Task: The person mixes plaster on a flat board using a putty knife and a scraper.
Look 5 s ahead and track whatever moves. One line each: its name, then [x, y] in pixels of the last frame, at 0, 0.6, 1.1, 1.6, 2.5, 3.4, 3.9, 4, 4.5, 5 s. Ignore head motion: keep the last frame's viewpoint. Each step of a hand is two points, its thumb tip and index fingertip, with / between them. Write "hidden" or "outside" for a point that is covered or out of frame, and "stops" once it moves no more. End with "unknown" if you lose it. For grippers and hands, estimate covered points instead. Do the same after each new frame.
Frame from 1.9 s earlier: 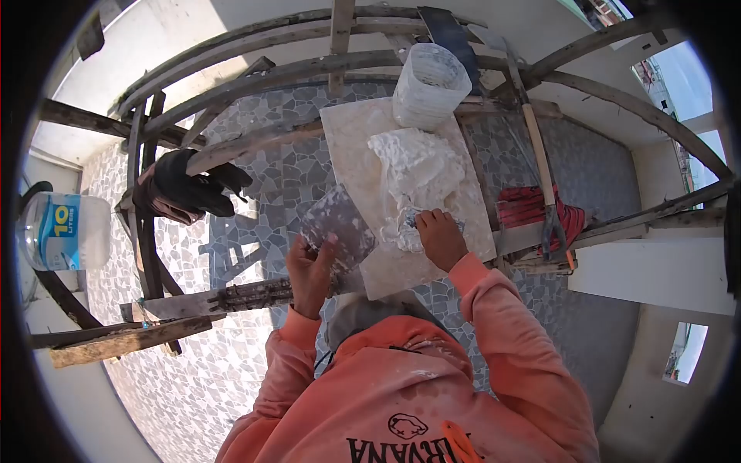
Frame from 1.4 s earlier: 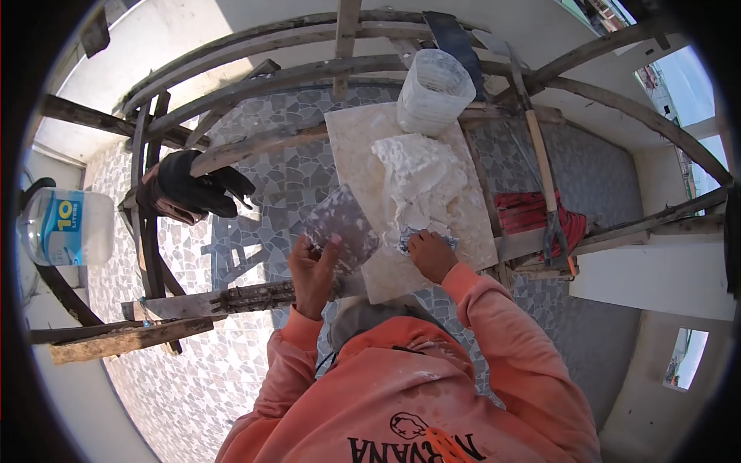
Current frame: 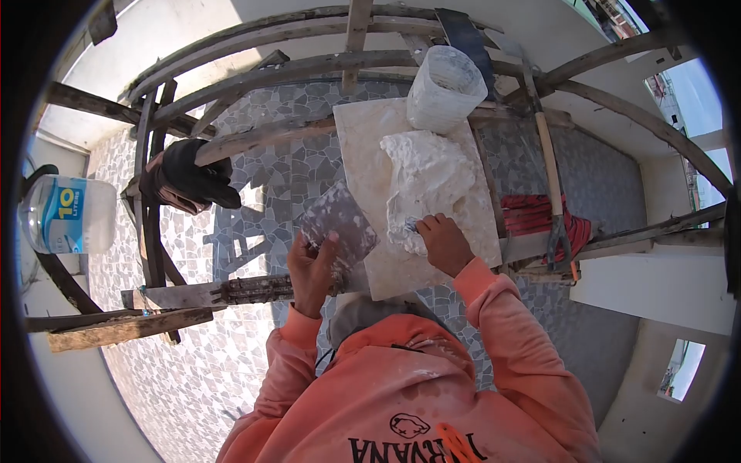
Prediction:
wide gray metal scraper: [337, 226] [349, 221] stops
blue-handled putty knife: [418, 227] [430, 248] [448, 233] [429, 247] [441, 229] [441, 227] [446, 221] [442, 216] [434, 233] [419, 224]
right hand: [424, 241]/[423, 231] [440, 265]/[436, 254] [448, 253]/[446, 240] [438, 263]/[433, 247] [445, 250]/[443, 237] [444, 246]/[442, 235] [452, 240]/[450, 228] [447, 238]/[446, 228] [443, 248]/[441, 239] [428, 240]/[425, 231]

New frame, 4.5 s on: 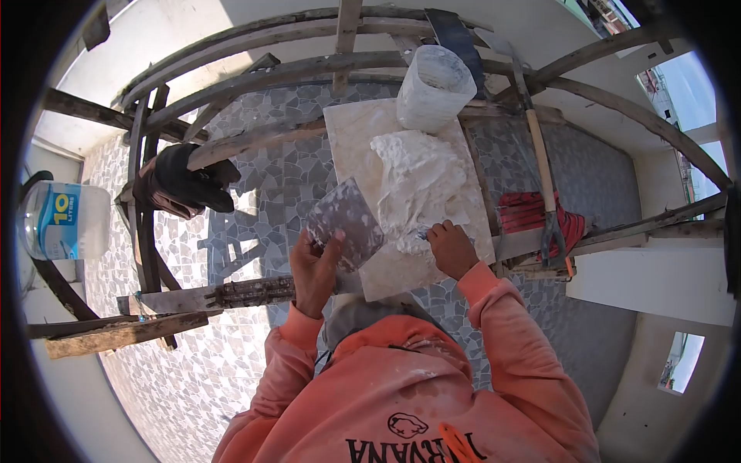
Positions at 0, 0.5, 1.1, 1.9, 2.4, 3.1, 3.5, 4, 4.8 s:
blue-handled putty knife: [427, 234] [412, 225] [406, 226] [428, 228] [448, 206] [443, 221] [439, 223] [433, 208] [427, 223]
right hand: [437, 248]/[435, 239] [421, 240]/[419, 232] [411, 243]/[411, 233] [437, 246]/[435, 239] [453, 227]/[449, 218] [450, 241]/[444, 229] [450, 242]/[443, 231] [439, 233]/[435, 220] [435, 237]/[432, 229]

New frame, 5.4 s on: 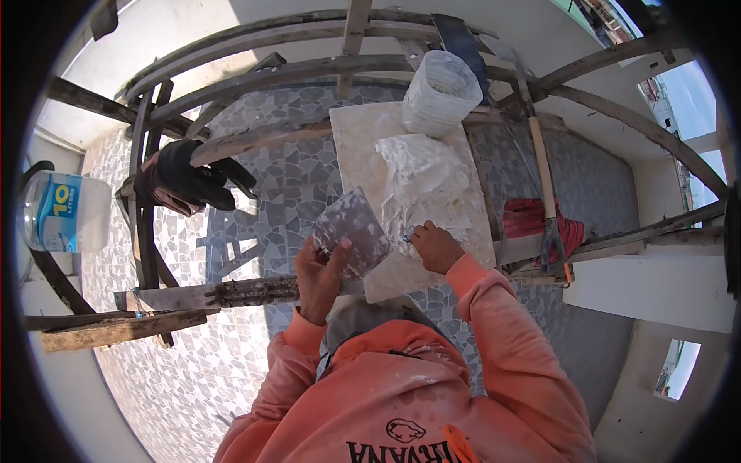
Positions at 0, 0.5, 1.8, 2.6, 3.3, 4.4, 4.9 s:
blue-handled putty knife: [412, 234] [416, 207] [400, 205] [431, 204] [419, 213] [411, 240] [433, 202]
right hand: [422, 250]/[419, 244] [423, 224]/[423, 216] [408, 220]/[409, 212] [434, 224]/[432, 217] [428, 229]/[426, 222] [423, 257]/[418, 247] [442, 224]/[439, 210]

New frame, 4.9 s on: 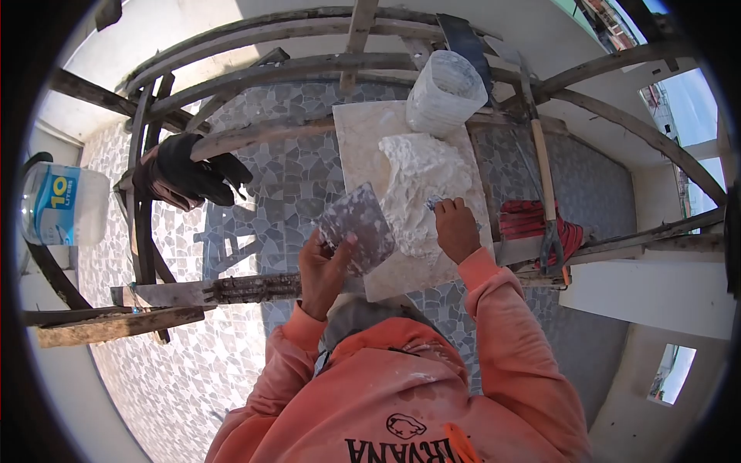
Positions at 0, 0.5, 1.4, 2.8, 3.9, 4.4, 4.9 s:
blue-handled putty knife: [437, 204] [426, 217] [428, 239] [434, 239] [453, 204] [440, 225] [451, 197]
right hand: [445, 226]/[442, 212] [438, 233]/[433, 223] [433, 258]/[431, 248] [442, 254]/[440, 246] [458, 224]/[457, 214] [454, 237]/[449, 229] [453, 221]/[451, 211]

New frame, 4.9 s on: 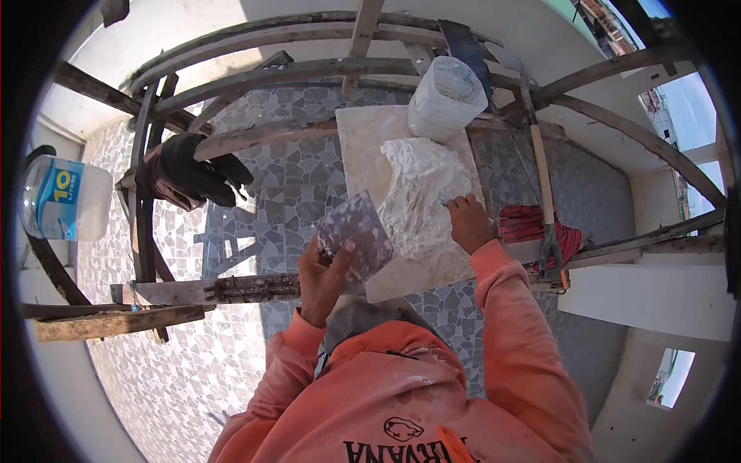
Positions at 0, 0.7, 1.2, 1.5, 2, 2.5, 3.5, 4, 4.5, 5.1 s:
wide gray metal scraper: [354, 234] [349, 230] [348, 227] [353, 222] [352, 225] [353, 225] [344, 226] stops
blue-handled putty knife: [449, 201] [435, 205] [435, 233] [426, 247] [434, 223] [427, 244] [422, 230] [417, 201] [411, 222] [412, 209]
left hand: [350, 247]/[346, 231] [345, 242]/[341, 228] [342, 239]/[338, 226] [347, 232]/[342, 218] [348, 236]/[343, 222] [347, 238]/[342, 225] [338, 240]/[333, 229] stops
right hand: [451, 225]/[449, 215] [444, 224]/[441, 213] [441, 252]/[439, 240] [434, 266]/[432, 256] [440, 243]/[440, 234] [434, 259]/[431, 250] [430, 243]/[428, 236] [426, 216]/[425, 208] [421, 237]/[418, 229] [423, 222]/[421, 214]

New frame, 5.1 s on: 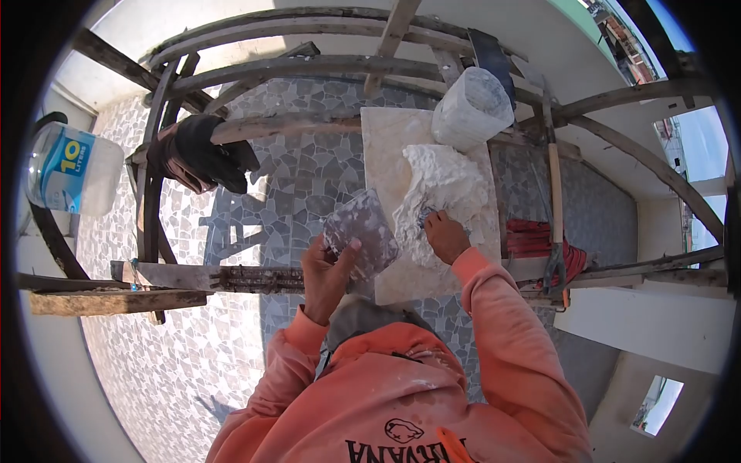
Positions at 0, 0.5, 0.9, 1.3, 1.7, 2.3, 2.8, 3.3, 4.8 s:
wide gray metal scraper: [360, 233] [356, 233] [354, 233] [354, 236] [355, 238] [346, 239] [352, 232] [346, 237] [366, 238]
blue-handled putty knife: [427, 216] [427, 216] [427, 197] [428, 194] [420, 193] [415, 209] [413, 197] [409, 226] [435, 227]
left hand: [355, 245]/[351, 231] [353, 247]/[349, 231] [352, 247]/[347, 231] [350, 247]/[346, 231] [350, 250]/[346, 235] [341, 251]/[338, 238] [347, 243]/[342, 229] [342, 250]/[337, 237] [360, 248]/[355, 236]
right hand: [437, 231]/[436, 223] [438, 233]/[437, 227] [432, 219]/[433, 211] [434, 211]/[435, 206] [424, 214]/[425, 207] [422, 222]/[422, 214] [420, 215]/[421, 208] [422, 236]/[418, 232] [441, 242]/[441, 238]

